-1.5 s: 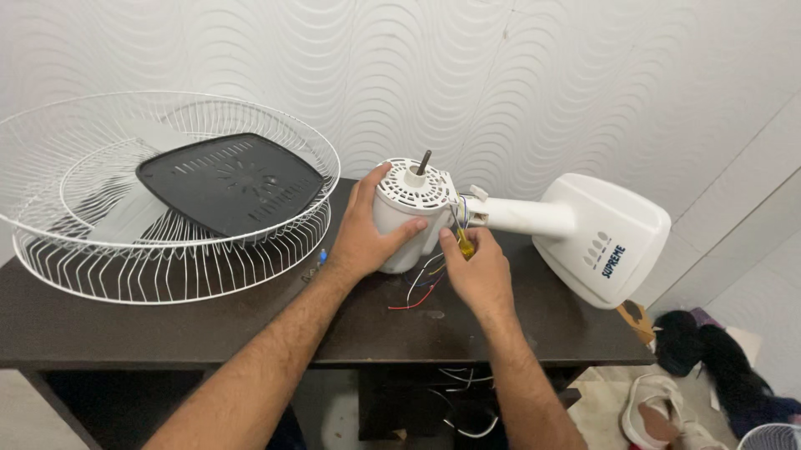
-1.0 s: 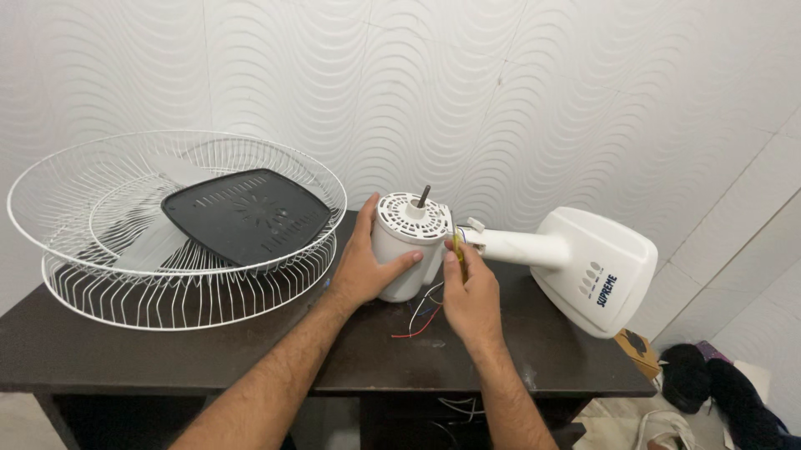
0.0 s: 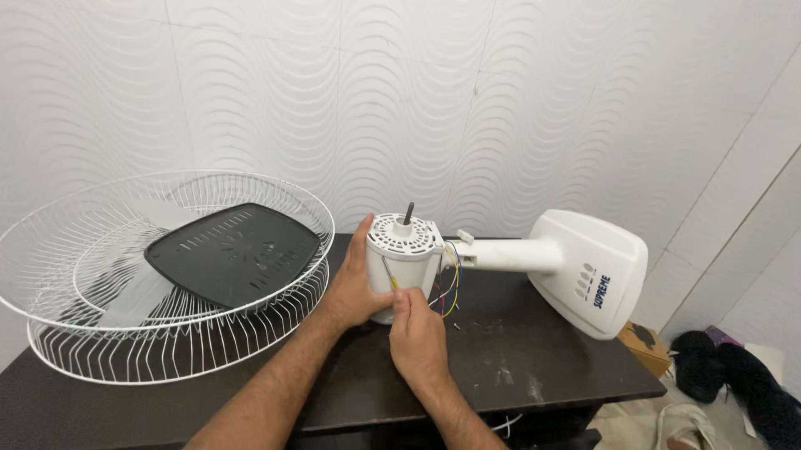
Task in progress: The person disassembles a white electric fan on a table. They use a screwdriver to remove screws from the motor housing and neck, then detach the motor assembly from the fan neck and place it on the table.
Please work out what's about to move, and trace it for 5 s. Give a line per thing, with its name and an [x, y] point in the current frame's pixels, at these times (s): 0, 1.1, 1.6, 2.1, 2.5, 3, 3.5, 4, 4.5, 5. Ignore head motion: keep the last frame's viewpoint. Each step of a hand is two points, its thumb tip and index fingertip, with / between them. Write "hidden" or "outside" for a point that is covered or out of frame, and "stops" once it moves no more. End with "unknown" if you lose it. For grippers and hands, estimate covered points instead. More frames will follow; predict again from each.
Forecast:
yellow-handled screwdriver: [393, 284] [380, 264] [394, 282] [391, 276] [389, 275] [382, 261] [396, 282] [396, 275] [392, 266] [404, 275]
white fan body with motor and base: [503, 256] [499, 249] [493, 247] [492, 249] [492, 246] [489, 245] [488, 246] [486, 241] [479, 245] [479, 238]
left hand: [406, 295]/[365, 214] [389, 273]/[368, 219] [402, 289]/[368, 219] [395, 282]/[366, 220] [395, 283]/[367, 222] [388, 264]/[376, 222] [402, 283]/[371, 221] [404, 280]/[373, 222] [401, 268]/[373, 220] [406, 287]/[370, 223]
right hand: [401, 293]/[398, 299] [375, 274]/[391, 278] [390, 294]/[400, 297] [385, 284]/[401, 294] [386, 281]/[398, 285] [377, 269]/[393, 275] [393, 292]/[404, 294] [392, 283]/[402, 290] [391, 268]/[407, 287] [404, 283]/[416, 285]

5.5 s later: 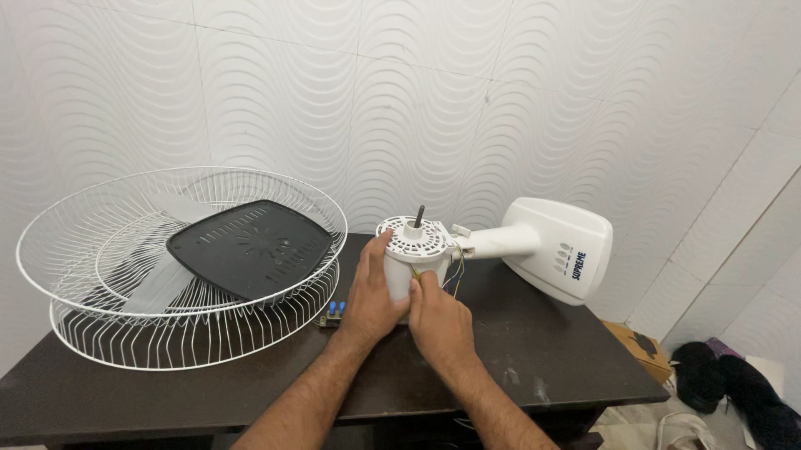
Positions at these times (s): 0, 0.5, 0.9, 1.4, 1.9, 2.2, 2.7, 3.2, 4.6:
yellow-handled screwdriver: [417, 276] [414, 263] [415, 262] [415, 260] [476, 283] [460, 282] [448, 305] [446, 299] [528, 276]
white fan body with motor and base: [492, 243] [492, 244] [491, 242] [493, 241] [492, 247] [490, 242] [494, 248] [494, 248] [513, 256]
round white perforated motor cover: [414, 235] [414, 236] [412, 232] [411, 231] [415, 234] [412, 228] [423, 221] [293, 203] [283, 245]
left hand: [419, 285]/[388, 230] [418, 276]/[388, 228] [431, 293]/[390, 223] [420, 275]/[389, 223] [430, 264]/[389, 236] [428, 254]/[393, 214] [436, 248]/[406, 217] [318, 224]/[265, 184] [424, 304]/[424, 259]
right hand: [412, 284]/[421, 286] [410, 274]/[424, 279] [414, 279]/[426, 279] [414, 273]/[428, 270] [468, 287]/[465, 299] [455, 287]/[455, 286] [431, 303]/[442, 298] [433, 299]/[443, 295] [520, 248]/[508, 262]

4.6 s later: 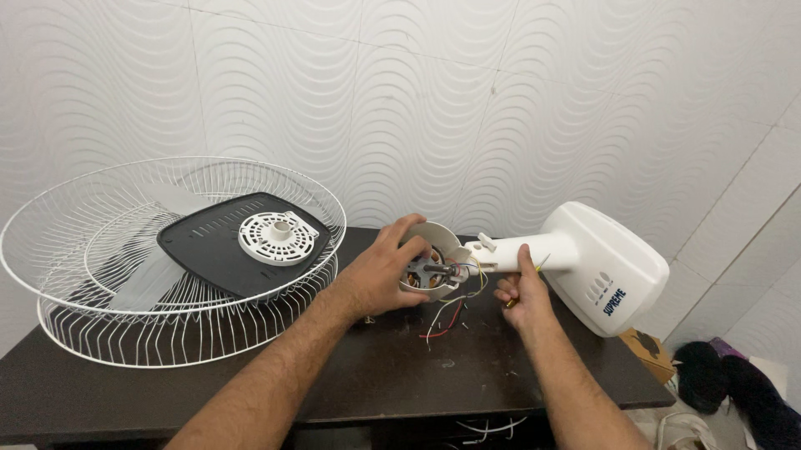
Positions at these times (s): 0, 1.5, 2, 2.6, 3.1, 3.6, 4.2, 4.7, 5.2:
yellow-handled screwdriver: [532, 274] [532, 288] [528, 289] [528, 290] [512, 294] [488, 334] [473, 324] [495, 279] [487, 280]
white fan body with motor and base: [518, 254] [508, 259] [510, 260] [507, 269] [500, 273] stops
white tilt knob bolt: [487, 241] [487, 241] [455, 257] hidden hidden hidden hidden [457, 253] [457, 248]
left hand: [423, 301]/[425, 254] [402, 259]/[419, 232] [459, 270]/[459, 246] [463, 271]/[452, 254] [458, 266]/[451, 254] [456, 265]/[451, 255] [454, 262]/[449, 253] [456, 263]/[445, 255] [457, 255]/[441, 257]
right hand: [526, 245]/[512, 259] [505, 268]/[510, 271] [504, 270]/[504, 274] [504, 269]/[500, 275] [491, 282]/[483, 300] [468, 346]/[477, 333] [457, 309]/[464, 303] [477, 284]/[481, 255] [472, 286]/[478, 257]

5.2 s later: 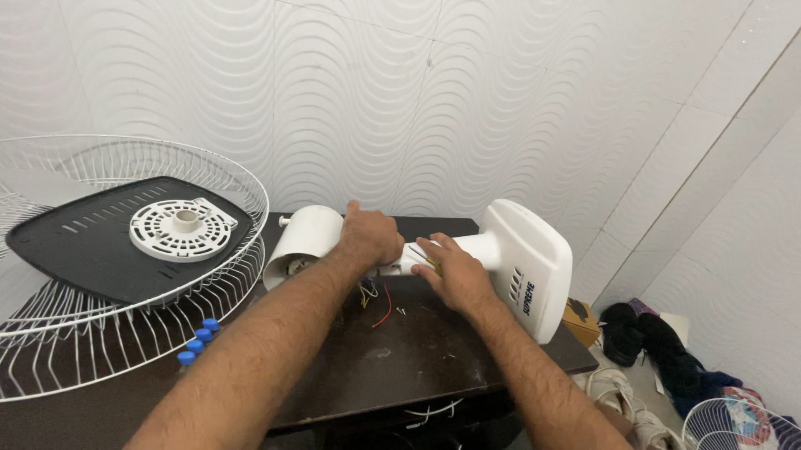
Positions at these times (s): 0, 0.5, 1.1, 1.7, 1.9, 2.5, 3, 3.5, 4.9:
yellow-handled screwdriver: [431, 262] [417, 235] [408, 251] [419, 262] [416, 259] [421, 266] [423, 257] [416, 256] [436, 249]
left hand: [400, 239]/[384, 241] [397, 252]/[390, 241] [379, 258]/[393, 234] [407, 257]/[400, 234] [405, 253]/[394, 231] [403, 254]/[382, 228] [400, 254]/[398, 222] [399, 253]/[390, 227] [395, 257]/[406, 235]
right hand: [416, 270]/[421, 240] [409, 240]/[406, 233] [405, 255]/[405, 242] [409, 262]/[418, 231] [409, 262]/[418, 230] [406, 265]/[415, 232] [406, 263]/[414, 232] [405, 264]/[411, 231] [430, 255]/[421, 240]

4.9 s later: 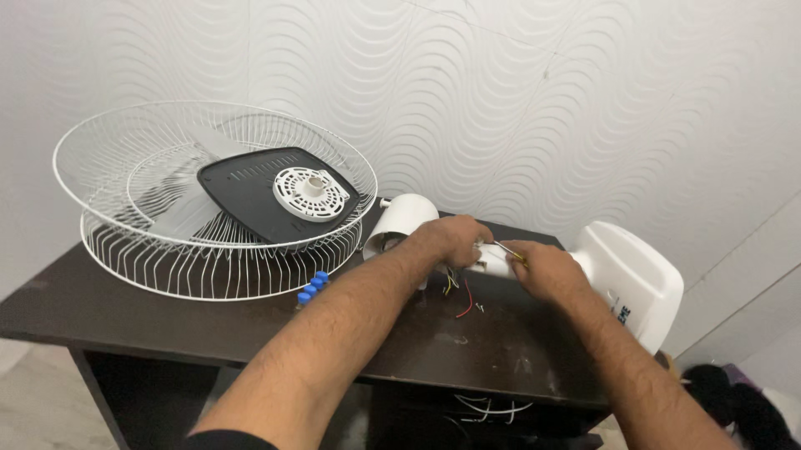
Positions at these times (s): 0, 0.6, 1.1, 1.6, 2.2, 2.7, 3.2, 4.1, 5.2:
white tilt knob bolt: hidden [486, 233] [477, 242] [478, 248] [473, 245] [480, 243] [477, 240] hidden [318, 165]
left hand: [476, 255]/[489, 237] [485, 239]/[489, 222] [460, 233]/[467, 217] [467, 252]/[483, 230] [457, 256]/[484, 236] [470, 240]/[466, 220] [464, 248]/[482, 221] [466, 252]/[494, 245] [311, 168]/[312, 160]
right hand: [509, 260]/[501, 245] [512, 252]/[511, 235] [502, 264]/[503, 246] [500, 257]/[495, 243] stops

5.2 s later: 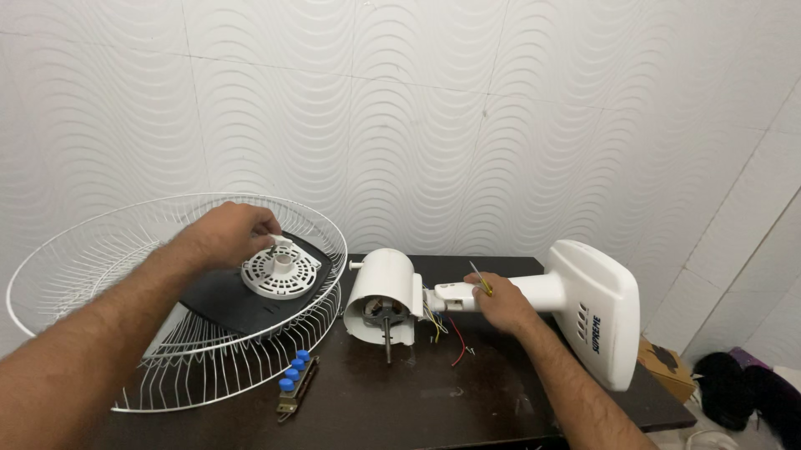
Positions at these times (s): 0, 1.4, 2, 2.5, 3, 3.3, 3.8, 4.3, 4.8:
yellow-handled screwdriver: [486, 285] [486, 294] [498, 247] [507, 235] [464, 251] [461, 250] [445, 242] stops
white fan body with motor and base: [504, 295] [504, 289] [495, 287] stops
white tilt knob bolt: [279, 241] [294, 254] stops
left hand: [274, 243]/[275, 234] [444, 301]/[433, 280] [447, 313]/[434, 289] [450, 321]/[435, 280] [451, 319]/[434, 278] [451, 317]/[436, 277] [446, 315]/[432, 281] [449, 232]/[450, 235] [448, 234]/[435, 244]
right hand: [476, 290]/[471, 279] [473, 290]/[469, 272] [493, 251]/[504, 243] [499, 235]/[500, 231] [463, 247]/[461, 248] [454, 247]/[455, 249] [432, 245]/[442, 253] [442, 255]/[446, 263] [460, 315]/[460, 284]

